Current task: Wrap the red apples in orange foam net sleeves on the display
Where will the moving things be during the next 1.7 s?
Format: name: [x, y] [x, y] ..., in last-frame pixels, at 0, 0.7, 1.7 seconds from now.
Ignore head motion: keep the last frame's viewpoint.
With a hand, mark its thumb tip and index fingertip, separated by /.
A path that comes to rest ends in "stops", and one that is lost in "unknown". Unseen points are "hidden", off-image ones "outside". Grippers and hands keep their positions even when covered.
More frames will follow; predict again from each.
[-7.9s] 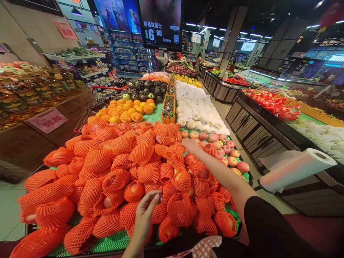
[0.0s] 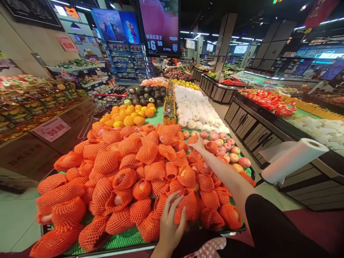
orange foam net sleeve: [147, 152] [146, 153] [203, 201]
left hand: [181, 208]/[184, 197] [156, 163]/[153, 162] [194, 212]/[198, 192]
right hand: [186, 145]/[192, 137] [192, 171]/[190, 157] [208, 216]/[208, 223]

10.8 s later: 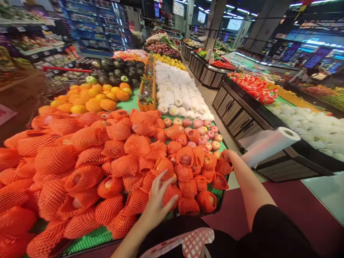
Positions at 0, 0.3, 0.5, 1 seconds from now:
orange foam net sleeve: [137, 145] [135, 146] [147, 149] [184, 196]
left hand: [175, 193]/[175, 178] [146, 162]/[145, 158] [147, 167]/[148, 161] [178, 200]/[178, 197]

